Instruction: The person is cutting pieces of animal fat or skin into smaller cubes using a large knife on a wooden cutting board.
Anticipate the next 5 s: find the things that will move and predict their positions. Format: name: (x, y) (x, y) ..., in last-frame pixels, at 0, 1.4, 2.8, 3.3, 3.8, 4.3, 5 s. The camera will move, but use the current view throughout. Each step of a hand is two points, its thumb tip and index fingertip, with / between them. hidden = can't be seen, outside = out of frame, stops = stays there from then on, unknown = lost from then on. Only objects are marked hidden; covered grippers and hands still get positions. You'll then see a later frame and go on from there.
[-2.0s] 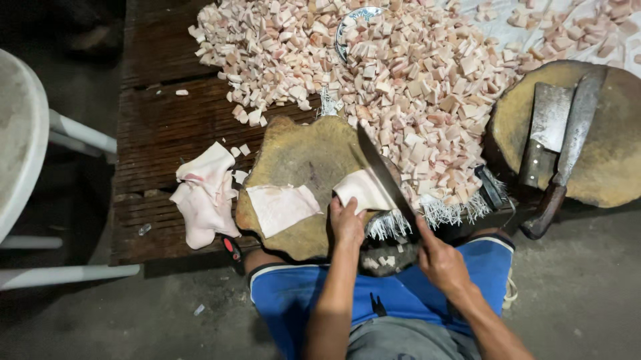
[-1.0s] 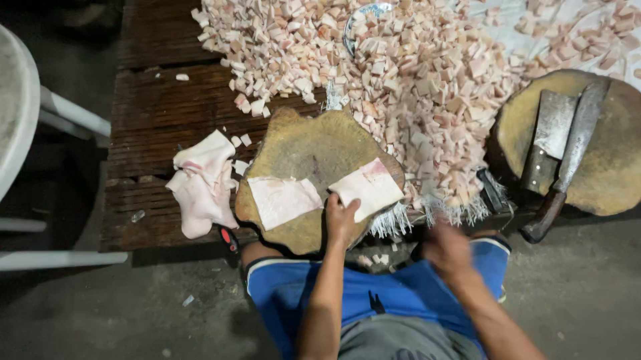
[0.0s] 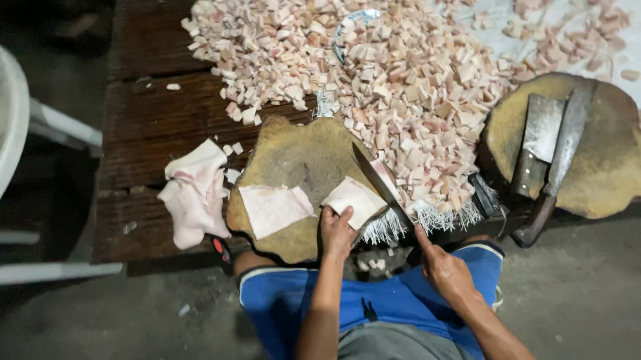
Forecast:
long machete knife: (385, 188) (394, 180) (395, 144) (384, 191) (365, 186) (360, 182) (354, 180)
rectangular slab of pork skin: (355, 201) (359, 188) (352, 196) (356, 199) (357, 197) (360, 193) (358, 212)
left hand: (350, 204)/(343, 194) (356, 197)/(349, 192) (355, 206)/(346, 199) (356, 210)/(346, 198) (343, 211)/(332, 209) (353, 197)/(337, 182) (339, 210)/(336, 210)
right hand: (425, 258)/(420, 224) (428, 255)/(429, 224) (433, 237)/(435, 207) (422, 259)/(420, 227) (417, 261)/(410, 223) (409, 249)/(398, 215) (410, 232)/(394, 202)

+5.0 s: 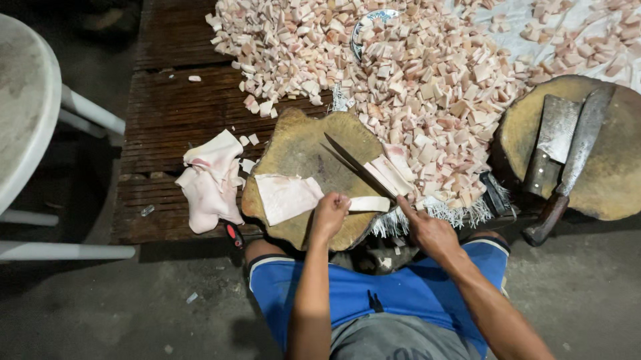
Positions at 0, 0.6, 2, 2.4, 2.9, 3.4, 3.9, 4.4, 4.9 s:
long machete knife: (365, 172) (382, 185) (414, 151) (388, 174) (375, 188) (373, 191) (429, 168) (441, 172) (395, 213)
strip of pork skin: hidden hidden hidden hidden hidden hidden (380, 166) (385, 166) (340, 133)
left hand: (348, 201)/(345, 202) (341, 204)/(343, 200) (358, 203)/(357, 199) (361, 202)/(360, 199) (363, 199)/(361, 200) (368, 202)/(362, 202) (374, 154)/(372, 140) (390, 158)/(387, 148) (342, 131)/(335, 117)
right hand: (417, 227)/(403, 195) (440, 251)/(426, 215) (443, 237)/(449, 208) (424, 241)/(421, 207) (419, 256)/(412, 219) (419, 257)/(410, 220) (444, 224)/(450, 199) (450, 228)/(458, 205) (440, 278)/(434, 240)

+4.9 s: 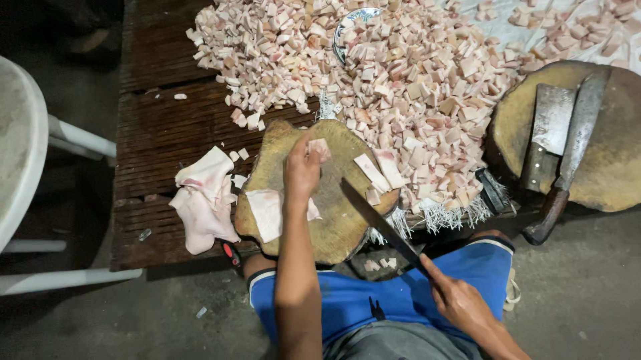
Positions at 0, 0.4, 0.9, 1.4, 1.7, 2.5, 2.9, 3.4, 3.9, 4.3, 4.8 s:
long machete knife: (383, 225) (392, 190) (369, 188) (375, 179) (378, 173) (354, 198) (426, 162) (423, 184) (381, 203) (390, 167) (375, 189)
strip of pork skin: (319, 150) (364, 202) (356, 204) (359, 204) (354, 209) (353, 207) hidden hidden hidden hidden hidden
strip of pork skin: (372, 173) (372, 173) (372, 173) (372, 173) (372, 173) (372, 173) (363, 167) (369, 169) (322, 161) (358, 198) (351, 206)
left hand: (319, 148)/(312, 134) (352, 222)/(357, 212) (346, 223)/(345, 211) (349, 222)/(347, 209) (350, 221)/(345, 209) (349, 223)/(342, 212) (357, 163)/(359, 153) (367, 162)/(358, 157) (318, 166)/(320, 157) (347, 209)/(347, 202) (343, 209)/(343, 204)
right hand: (433, 290)/(424, 251) (429, 252)/(426, 219) (425, 255)/(411, 222) (421, 261)/(407, 225) (424, 249)/(419, 216) (411, 264)/(397, 231) (443, 235)/(452, 207) (446, 248)/(452, 221) (429, 270)/(420, 235) (428, 238)/(427, 205) (420, 257)/(410, 220)

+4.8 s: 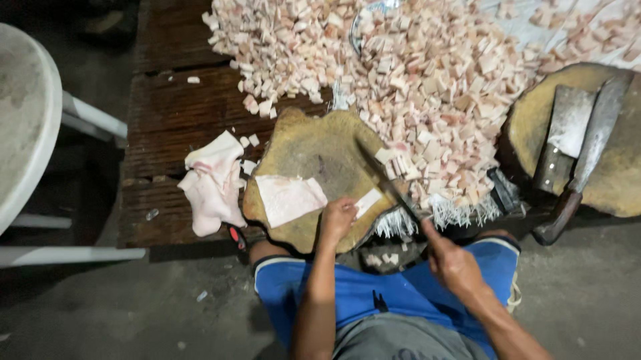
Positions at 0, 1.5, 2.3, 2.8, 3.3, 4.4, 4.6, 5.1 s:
long machete knife: (391, 187) (449, 160) (398, 211) (437, 136) (409, 159) (414, 144) (407, 184) (415, 191)
strip of pork skin: hidden (398, 161) (354, 132) (374, 159) (382, 198) (376, 197) stops
left hand: (357, 206)/(356, 201) (390, 151)/(387, 144) (359, 136)/(354, 135) (360, 160)/(360, 155) (366, 207)/(367, 196) (369, 201)/(365, 197) (371, 200)/(366, 195) (371, 206)/(362, 200)
right hand: (434, 256)/(425, 219) (461, 232)/(470, 205) (449, 278)/(445, 246) (464, 200)/(465, 169) (448, 237)/(449, 207) (449, 239)/(454, 208) (433, 250)/(430, 217) (434, 257)/(434, 220)

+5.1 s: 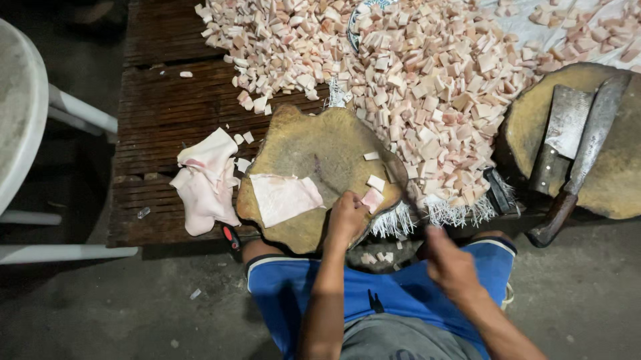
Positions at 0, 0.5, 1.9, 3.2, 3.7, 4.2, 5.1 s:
long machete knife: (412, 192) (384, 198) (402, 181) (374, 163) (393, 173) (410, 171) (428, 149)
trapezoid slab of pork skin: (283, 198) (283, 198) (368, 193) (372, 198) (369, 197) (313, 201) (311, 195)
strip of pork skin: hidden hidden hidden hidden (377, 168) (377, 168) (386, 185)
left hand: (367, 206)/(358, 200) (340, 205)/(334, 199) (357, 178)/(347, 173) (368, 179)/(356, 174) (361, 184)/(355, 176) (339, 171)/(326, 159) (372, 186)/(371, 187)
right hand: (429, 258)/(430, 222) (432, 269)/(427, 235) (437, 249)/(439, 217) (413, 218)/(408, 186) (426, 223)/(415, 192) (440, 239)/(443, 210) (452, 240)/(458, 211)

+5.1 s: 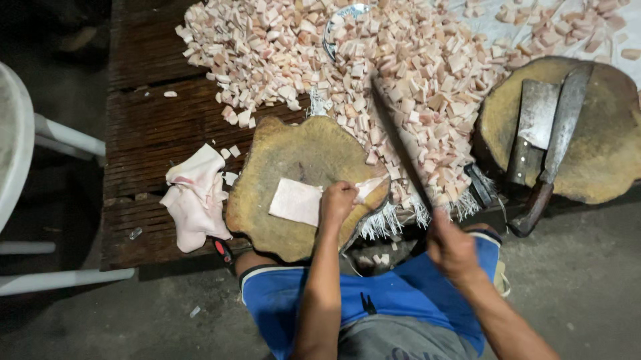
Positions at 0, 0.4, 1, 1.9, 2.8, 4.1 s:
long machete knife: (403, 150) (402, 135) (404, 125) (362, 195) (389, 167) (363, 173)
trapezoid slab of pork skin: (297, 202) (297, 202) (297, 202) (305, 202) (347, 201) (344, 203)
left hand: (355, 190)/(355, 190) (353, 189)/(351, 189) (353, 192)/(345, 189) (308, 197)/(274, 179) (333, 201)/(333, 194) (345, 211)/(347, 206)
right hand: (433, 237)/(435, 208) (438, 234)/(443, 203) (435, 235)/(444, 206) (418, 255)/(409, 221) (419, 237)/(423, 206) (405, 240)/(399, 206)

